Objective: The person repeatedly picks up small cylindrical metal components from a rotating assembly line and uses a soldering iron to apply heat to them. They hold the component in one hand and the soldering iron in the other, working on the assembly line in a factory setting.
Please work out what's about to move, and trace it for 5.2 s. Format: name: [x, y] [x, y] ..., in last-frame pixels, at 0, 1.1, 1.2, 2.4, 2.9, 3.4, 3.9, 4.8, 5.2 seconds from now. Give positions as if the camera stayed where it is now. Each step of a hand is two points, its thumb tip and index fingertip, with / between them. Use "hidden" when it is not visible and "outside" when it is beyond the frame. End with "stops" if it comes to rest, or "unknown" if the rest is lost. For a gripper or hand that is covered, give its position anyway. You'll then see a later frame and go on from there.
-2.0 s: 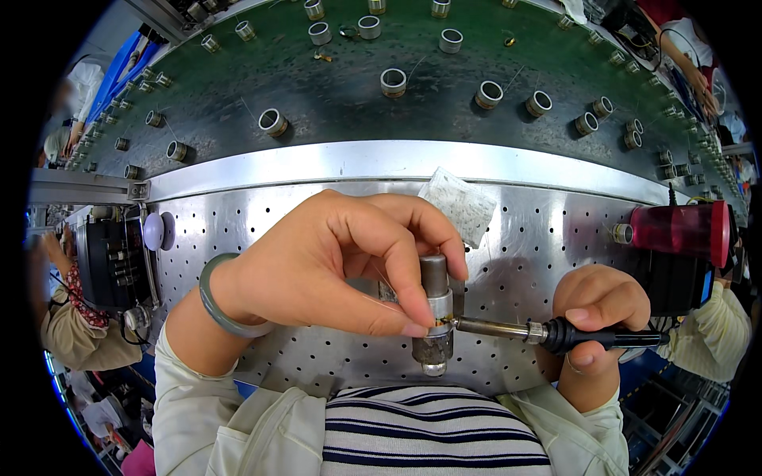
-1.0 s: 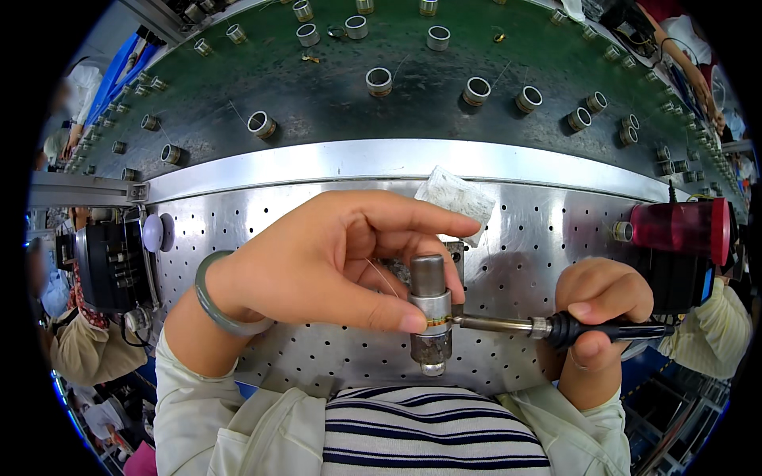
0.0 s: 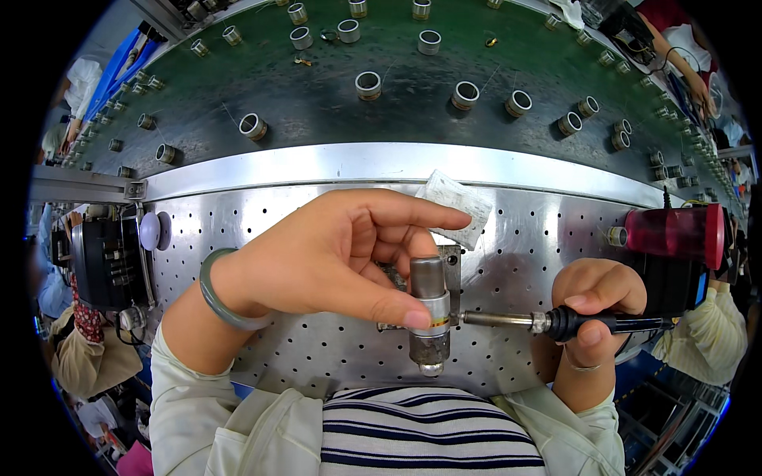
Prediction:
black-handled soldering iron: [562, 322] [554, 331] [554, 331] [546, 335] [546, 333] [566, 322] [580, 315] [566, 302] [567, 304]
metal cylinder coil with wire leads: [431, 311] [426, 311] [426, 311] [423, 314] [417, 314] [420, 311] [222, 89] hidden hidden
bare metal cylinder: [301, 38] [301, 38] [301, 38] [301, 38] [301, 38] [301, 38] [301, 38] [248, 53] [217, 77]
left hand: [417, 325]/[453, 221] [419, 326]/[456, 220] [419, 326]/[456, 220] [413, 326]/[450, 222] [416, 325]/[452, 226] [411, 328]/[460, 223] [233, 99]/[228, 73] [264, 70]/[285, 43] [227, 94]/[239, 70]
right hand: [569, 338]/[579, 298] [551, 358]/[571, 312] [552, 357]/[570, 312] [545, 358]/[563, 315] [546, 356]/[565, 312] [585, 341]/[588, 301] [606, 327]/[598, 290] [587, 307]/[585, 283] [590, 308]/[586, 283]

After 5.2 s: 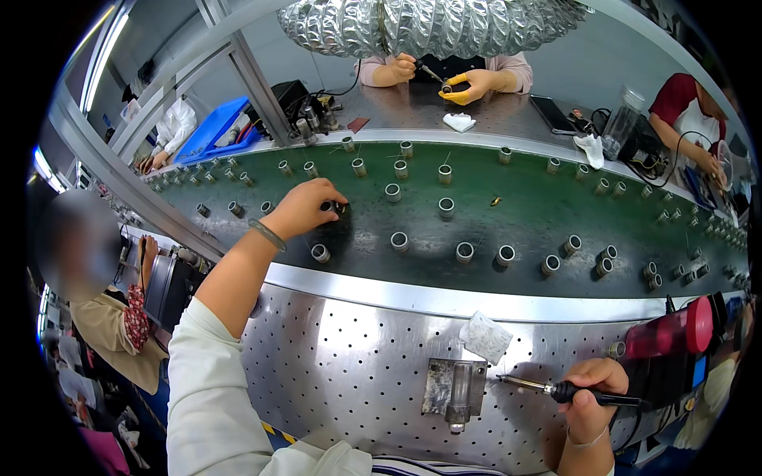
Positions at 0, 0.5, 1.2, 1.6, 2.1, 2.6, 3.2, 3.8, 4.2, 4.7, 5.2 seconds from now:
black-handled soldering iron: [563, 392] [567, 388] [572, 393] [564, 382] [571, 382] [571, 373] [571, 373] [574, 377] stops
bare metal cylinder: [337, 207] [287, 214] stops
bare metal cylinder: [392, 193] [382, 196] [302, 207] stops
bare metal cylinder: [445, 207] [445, 207] [470, 199] [412, 202] [313, 212] stops
small gold coil scrap: [495, 201] [495, 201] [482, 196] [377, 198] hidden hidden hidden hidden hidden hidden hidden
left hand: [335, 217]/[347, 202] [375, 205]/[382, 200] [469, 217]/[481, 209] [374, 219]/[378, 211] [278, 185]/[278, 171] [301, 203]/[310, 179] [294, 214]/[309, 197] [292, 201]/[289, 199] [297, 202]/[294, 198] [297, 206]/[295, 202] [287, 198]/[287, 192]
right hand: [578, 391]/[579, 378] [578, 388]/[580, 376] [588, 402]/[592, 380] [589, 398]/[592, 381] [588, 385]/[588, 369] [589, 372]/[588, 364] [590, 373]/[587, 363] [592, 377]/[589, 366] stops

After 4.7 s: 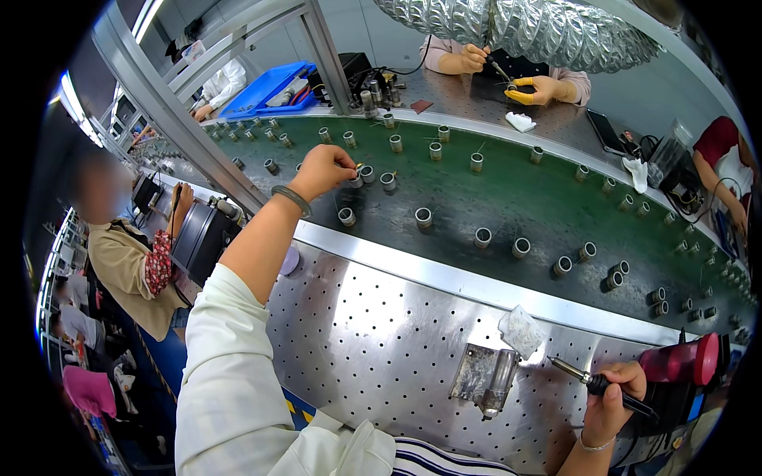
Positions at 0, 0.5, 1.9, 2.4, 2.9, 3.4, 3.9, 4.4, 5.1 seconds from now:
black-handled soldering iron: [598, 384] [598, 384] [598, 383] [596, 385] [585, 393] [574, 408] [568, 394] [565, 391] [575, 407]
metal cylinder coil with wire leads: [424, 218] [424, 218] [424, 218] [462, 285] [541, 350] [541, 346] [546, 395] [572, 406] [537, 350]
left hand: [353, 175]/[351, 170] [346, 166]/[346, 159] [402, 217]/[414, 188] [463, 294]/[467, 269] [495, 371]/[519, 350] [492, 386]/[518, 363] [488, 375]/[515, 348] [498, 381]/[523, 351] [491, 383]/[515, 355]
right hand: [615, 386]/[611, 377] [615, 386]/[612, 376] [615, 388]/[612, 377] [612, 388]/[610, 377] [600, 396]/[599, 386] [578, 419]/[583, 400] [573, 391]/[574, 387] [571, 385]/[565, 384] [586, 416]/[591, 397]

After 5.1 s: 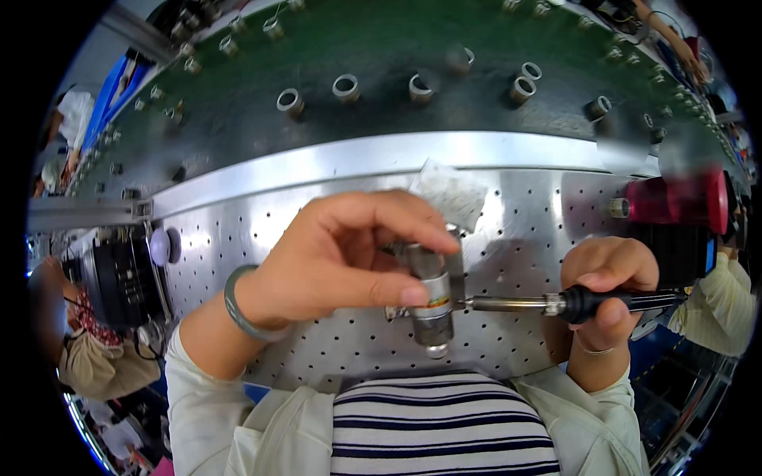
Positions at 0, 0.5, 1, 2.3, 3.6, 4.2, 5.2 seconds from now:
black-handled soldering iron: [576, 305] [565, 307] [568, 310] [583, 300] [551, 302] [559, 301] [581, 291]
left hand: [420, 308]/[443, 249] [430, 314]/[432, 286] [424, 324]/[422, 300] [432, 313]/[460, 209] [413, 301]/[447, 209] [431, 302]/[452, 206] [435, 306]/[457, 208]
right hand: [598, 318]/[595, 281] [578, 332]/[582, 284] [568, 339]/[583, 288] [603, 320]/[601, 277] [557, 329]/[568, 280] [560, 330]/[575, 279] [593, 310]/[595, 267]

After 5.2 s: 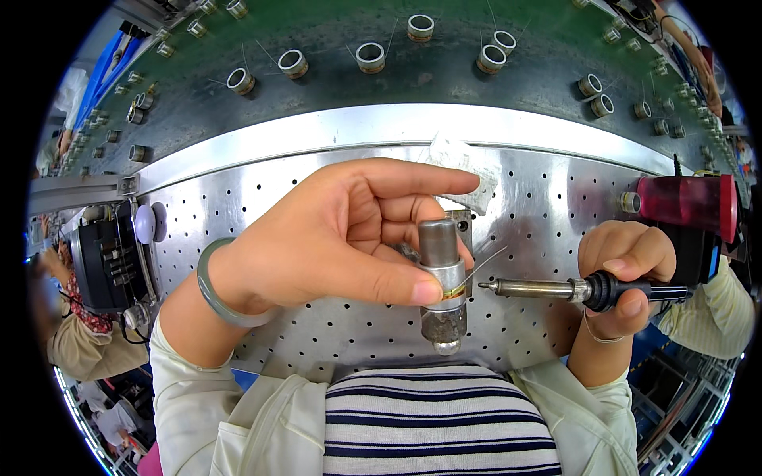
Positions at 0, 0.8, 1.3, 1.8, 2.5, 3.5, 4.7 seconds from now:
black-handled soldering iron: [599, 290] [590, 293] [604, 277] [607, 271] [603, 264] [606, 271] [584, 305]
metal cylinder coil with wire leads: [444, 284] [458, 284] [437, 276] [155, 89] stops
metal cylinder coil with wire leads: [293, 64] [293, 64] [293, 64] [293, 64] [293, 64] [202, 71] [444, 279]
left hand: [439, 299]/[466, 184] [453, 299]/[473, 183] [422, 286]/[469, 183] [186, 90]/[175, 77] [172, 82]/[159, 74] [250, 93]/[250, 61] [425, 297]/[458, 223]
right hand: [611, 314]/[615, 266] [597, 316]/[605, 269] [636, 294]/[619, 254] [644, 276]/[625, 249] [636, 271]/[619, 244] [635, 281]/[622, 250] [597, 325]/[605, 281]

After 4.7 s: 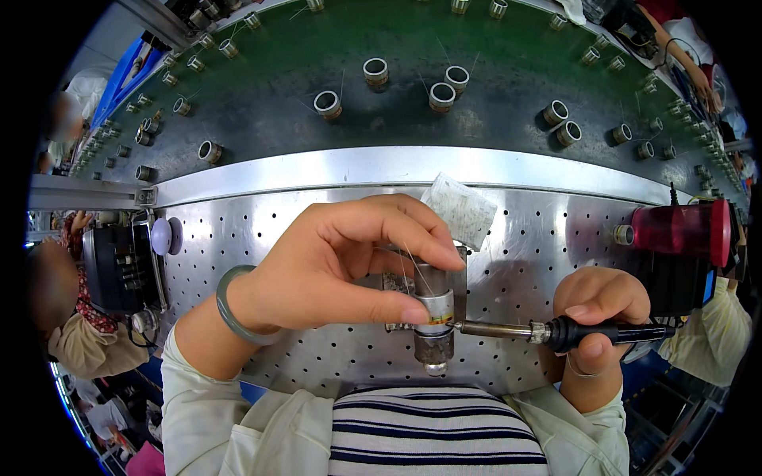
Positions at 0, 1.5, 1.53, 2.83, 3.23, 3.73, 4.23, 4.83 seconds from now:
black-handled soldering iron: [562, 333] [558, 334] [558, 334] [563, 328] [561, 329] [568, 331] [559, 331] [604, 308]
metal cylinder coil with wire leads: [435, 308] [438, 314] [439, 314] [437, 317] [439, 316] [440, 314] [439, 314] [334, 129]
left hand: [417, 323]/[448, 262] [427, 318]/[466, 252] [430, 314]/[467, 242] [422, 324]/[457, 230] [422, 322]/[459, 228] [431, 322]/[461, 223] [434, 322]/[462, 224] [309, 135]/[316, 90]
right hand: [573, 351]/[582, 312] [556, 359]/[575, 313] [557, 358]/[575, 313] [569, 349]/[581, 307] [562, 354]/[578, 307] [562, 355]/[580, 311] [557, 353]/[576, 310] [627, 319]/[619, 283]

